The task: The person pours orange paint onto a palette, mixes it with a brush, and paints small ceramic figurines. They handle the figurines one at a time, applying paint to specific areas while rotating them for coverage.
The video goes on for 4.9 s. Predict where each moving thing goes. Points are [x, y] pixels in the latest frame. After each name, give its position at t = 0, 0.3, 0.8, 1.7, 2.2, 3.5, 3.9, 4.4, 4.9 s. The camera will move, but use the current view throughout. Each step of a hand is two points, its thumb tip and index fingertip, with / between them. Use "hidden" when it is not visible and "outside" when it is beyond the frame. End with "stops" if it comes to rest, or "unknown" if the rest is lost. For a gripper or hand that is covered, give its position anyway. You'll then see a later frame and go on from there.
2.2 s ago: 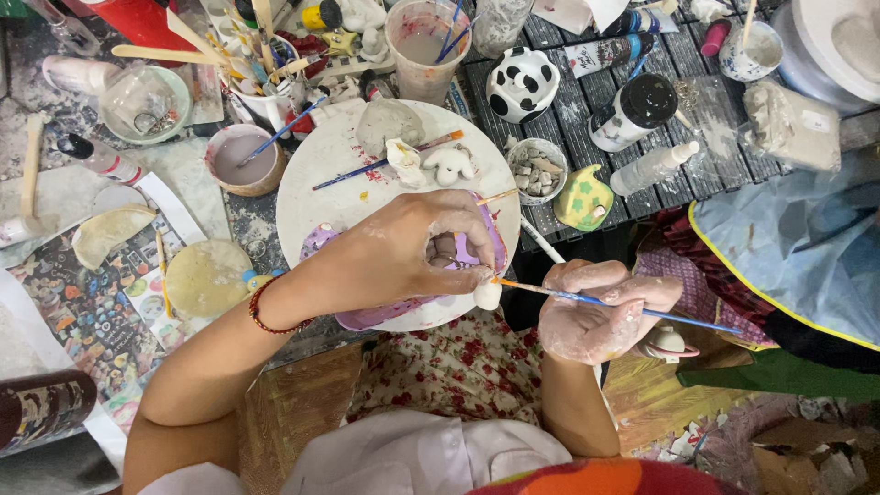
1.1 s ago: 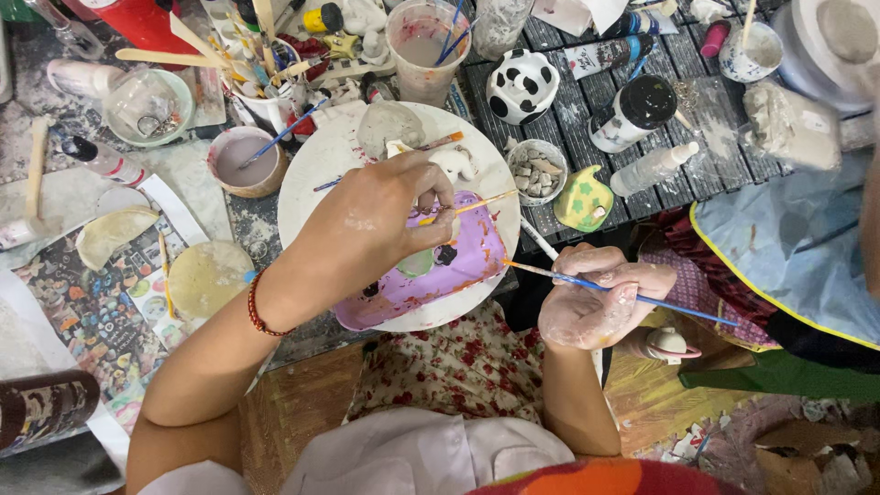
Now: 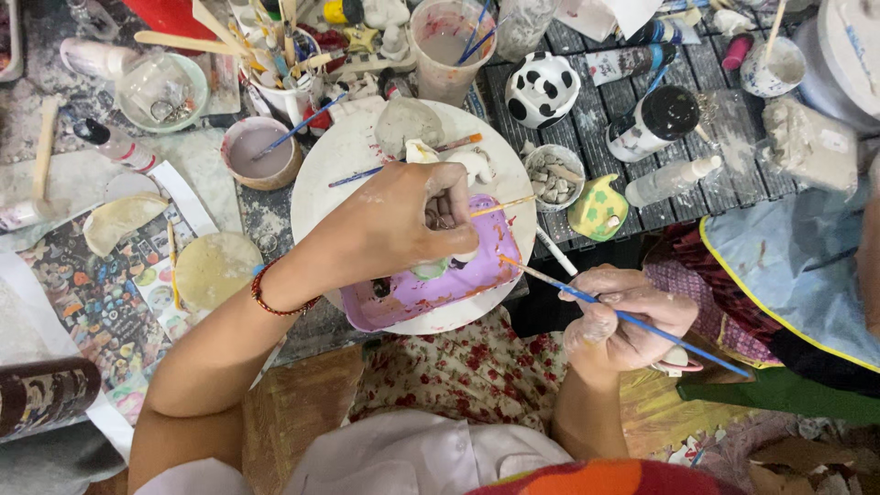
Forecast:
blue-handled paintbrush with orange tip: [624, 316] [617, 312] [561, 313] [567, 312] [562, 314] [577, 316] [571, 310] stops
small white ceramic figurine keychain: [465, 253] [461, 234] [455, 238] [459, 248] [459, 251] [464, 258] stops
left hand: [468, 239]/[446, 225] [465, 219]/[443, 209] [466, 225]/[439, 212] [469, 231]/[445, 222] [470, 236]/[447, 227] [469, 244]/[447, 231] stops
right hand: [602, 310]/[626, 297] [574, 287]/[612, 290] [532, 294]/[549, 292] [540, 291]/[556, 288] [534, 293]/[551, 291] [552, 297]/[573, 295] stops

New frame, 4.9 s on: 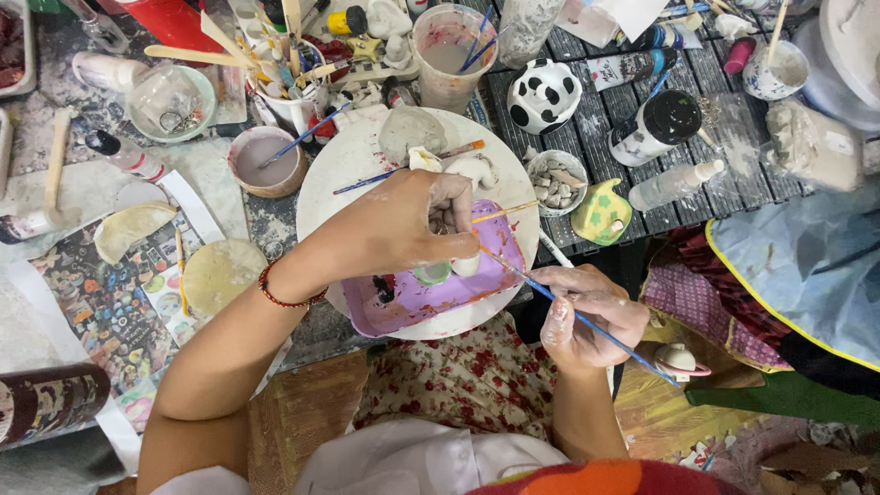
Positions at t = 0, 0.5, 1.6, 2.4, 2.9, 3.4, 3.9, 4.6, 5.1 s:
blue-handled paintbrush with orange tip: [576, 315] [575, 319] [571, 327] [624, 303] [640, 286] [612, 286] [621, 283] [616, 302] [617, 265]
small white ceramic figurine keychain: [465, 263] [467, 264] [467, 264] [471, 248] [490, 232] [533, 256] [546, 269] [552, 280] [518, 258]
left hand: [473, 249]/[450, 235] [474, 251]/[451, 237] [474, 248]/[452, 232] [467, 234]/[456, 223] [483, 222]/[475, 206] [515, 255]/[512, 232] [509, 280]/[503, 243] [475, 294]/[521, 263] [473, 256]/[505, 226]
right hand: [554, 296]/[572, 296] [550, 297]/[569, 296] [543, 304]/[567, 304] [616, 288]/[636, 286] [591, 296]/[611, 273] [513, 270]/[573, 293] [540, 285]/[590, 296] [564, 298]/[594, 298] [613, 266]/[601, 246]

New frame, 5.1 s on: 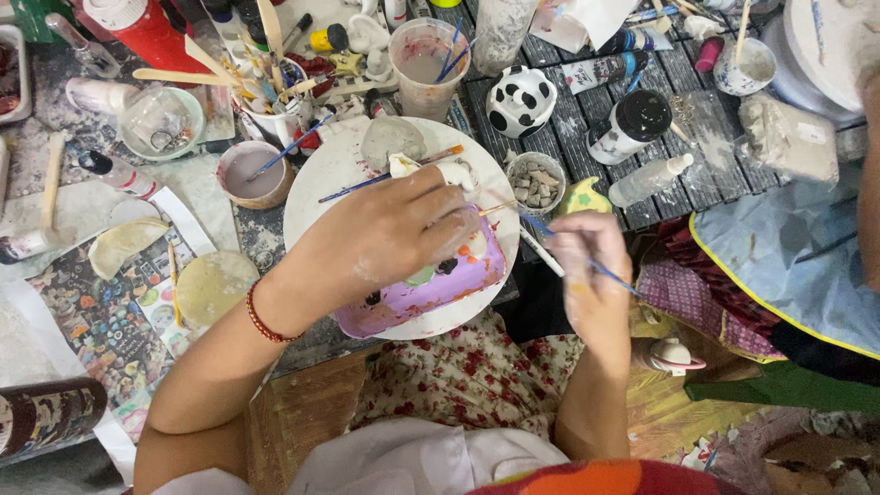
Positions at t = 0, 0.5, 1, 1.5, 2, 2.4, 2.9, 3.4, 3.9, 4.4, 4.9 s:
blue-handled paintbrush with orange tip: [572, 249] [506, 242] [510, 243] [625, 280] [616, 333] [600, 340] [599, 336] [584, 347] [587, 340] [584, 336] [580, 335]
small white ceramic figurine keychain: [476, 245] [443, 211] [455, 210] [473, 238] [488, 271] [486, 271] [486, 265] [483, 263] [483, 256] stops
left hand: [435, 245]/[462, 215] [425, 210]/[430, 184] [431, 215]/[440, 181] [454, 241]/[456, 212] [465, 273]/[473, 244] [461, 271]/[475, 239] [462, 265]/[476, 235] [459, 261]/[474, 231] [461, 253]/[477, 229] [459, 250]/[471, 227] [460, 248]/[468, 223]
right hand: [567, 249]/[559, 233] [502, 240]/[505, 236] [499, 237]/[500, 235] [641, 282]/[634, 269] [623, 341]/[644, 320] [595, 344]/[613, 324] [594, 341]/[616, 322] [586, 346]/[590, 326] [584, 331]/[603, 324] [576, 322]/[598, 323] [560, 316]/[573, 317]

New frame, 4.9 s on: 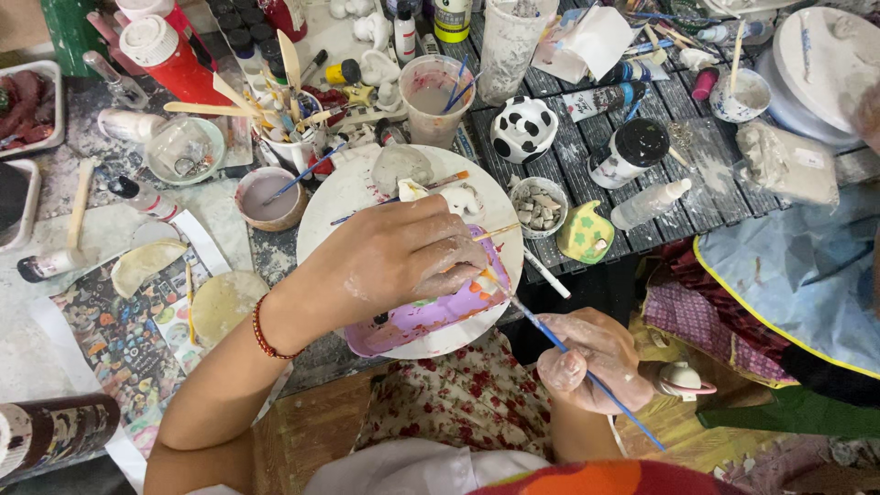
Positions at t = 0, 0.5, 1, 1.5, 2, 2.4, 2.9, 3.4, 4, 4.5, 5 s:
blue-handled paintbrush with orange tip: [576, 360] [589, 353] [589, 360] [628, 318] [619, 317] [606, 315] [597, 303] [599, 307] [605, 306] [605, 312] [598, 306]
small white ceramic figurine keychain: [484, 283] [485, 285] [488, 291] [489, 304] [485, 322] [478, 322] stops
left hand: [463, 279]/[471, 256] [465, 280]/[477, 260] [465, 285]/[477, 266] [468, 299]/[477, 277] [473, 317]/[475, 294] [469, 316]/[474, 292] stops
right hand: [557, 342]/[570, 343] [574, 343]/[591, 337] [588, 350]/[600, 345] [651, 308]/[647, 306] [644, 314]/[628, 298] [626, 319]/[612, 300] [612, 306]/[599, 293] [619, 313]/[606, 294] stops

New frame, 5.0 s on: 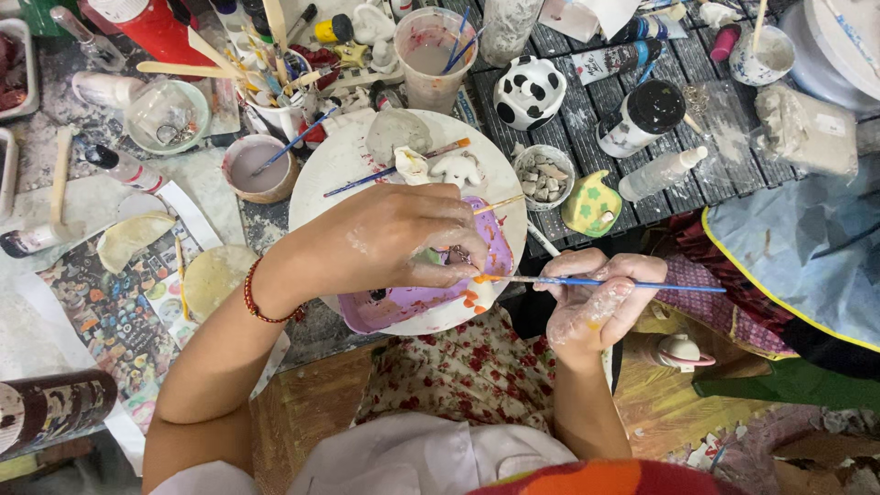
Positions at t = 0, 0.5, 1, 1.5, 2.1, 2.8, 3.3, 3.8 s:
blue-handled paintbrush with orange tip: [602, 282] [605, 289] [601, 287] [614, 270] [592, 229] [550, 220] [538, 232] [529, 224]
small white ceramic figurine keychain: [478, 294] [478, 294] [478, 294] [475, 288] [459, 216] [448, 174] [443, 189] [445, 176]
left hand: [468, 286]/[474, 265] [468, 287]/[475, 266] [466, 287]/[476, 265] [458, 282]/[467, 252] [449, 209]/[440, 186] [437, 171]/[425, 155] [435, 174]/[425, 167] [439, 176]/[432, 147]
right hand: [628, 289]/[613, 270] [625, 292]/[612, 272] [624, 293]/[610, 271] [638, 271]/[619, 262] [596, 220]/[592, 224] [557, 214]/[561, 212] [528, 226]/[540, 223] [519, 216]/[527, 220]

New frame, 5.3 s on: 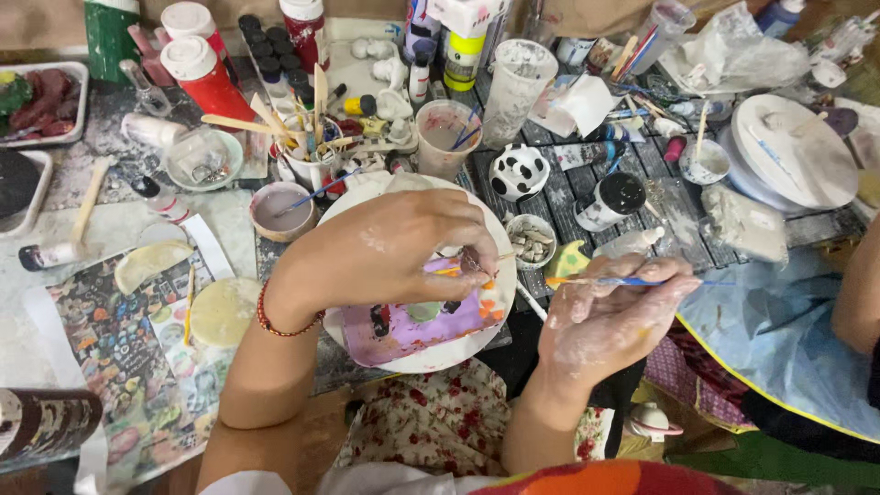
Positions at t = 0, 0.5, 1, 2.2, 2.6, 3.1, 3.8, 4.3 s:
blue-handled paintbrush with orange tip: [639, 282] [611, 325] [600, 316] [603, 354] [595, 328] [600, 332] [603, 341] [602, 342]
left hand: [472, 292]/[476, 265] [459, 284]/[465, 263] [472, 289]/[484, 274] [475, 293]/[481, 275] [481, 294]/[487, 282] stops
right hand: [693, 290]/[646, 278] [639, 324]/[611, 314] [618, 321]/[604, 310] [617, 373]/[625, 342] [570, 317]/[617, 322] [605, 332]/[616, 315] [590, 329]/[627, 325] [575, 318]/[623, 342]

